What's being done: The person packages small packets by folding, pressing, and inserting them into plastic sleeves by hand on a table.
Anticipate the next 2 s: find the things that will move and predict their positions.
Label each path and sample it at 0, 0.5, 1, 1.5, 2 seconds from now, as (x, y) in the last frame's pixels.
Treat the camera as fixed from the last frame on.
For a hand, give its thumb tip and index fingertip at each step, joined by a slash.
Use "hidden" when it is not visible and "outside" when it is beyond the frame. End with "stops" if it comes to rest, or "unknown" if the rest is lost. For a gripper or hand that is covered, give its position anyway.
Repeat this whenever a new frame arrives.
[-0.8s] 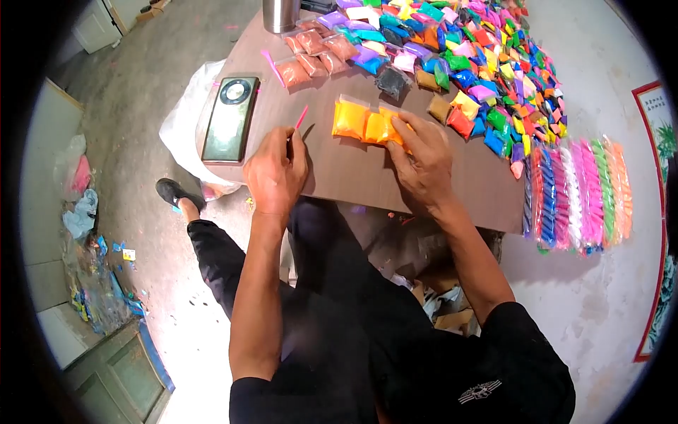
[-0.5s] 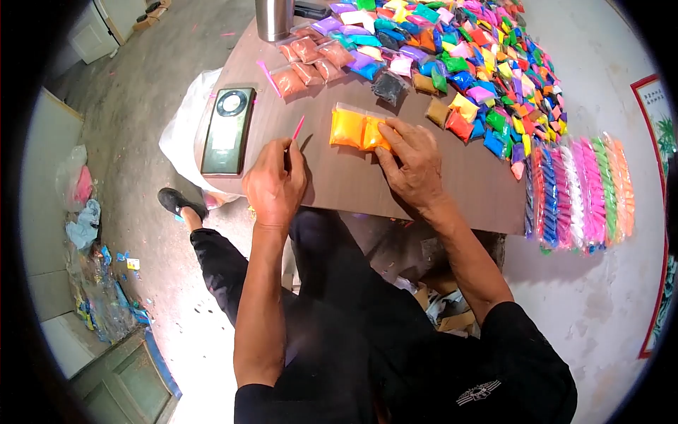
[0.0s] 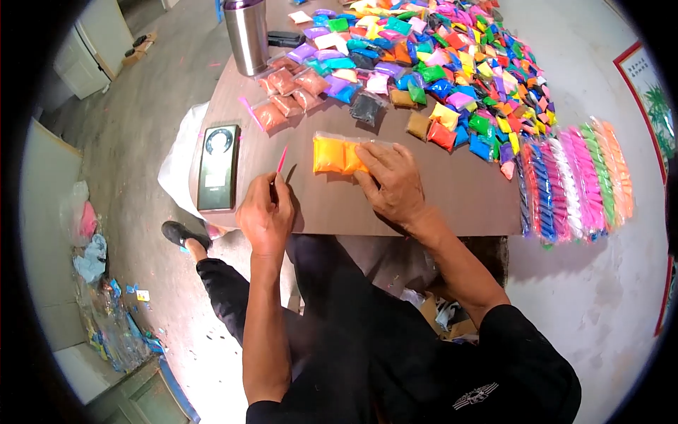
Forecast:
small orange packet: (403, 52) (403, 52) (390, 55) (391, 53) (424, 98)
right hand: (361, 175)/(361, 150) (391, 133)/(394, 124) (386, 62)/(395, 59) (389, 55)/(395, 58) (439, 100)/(431, 108)

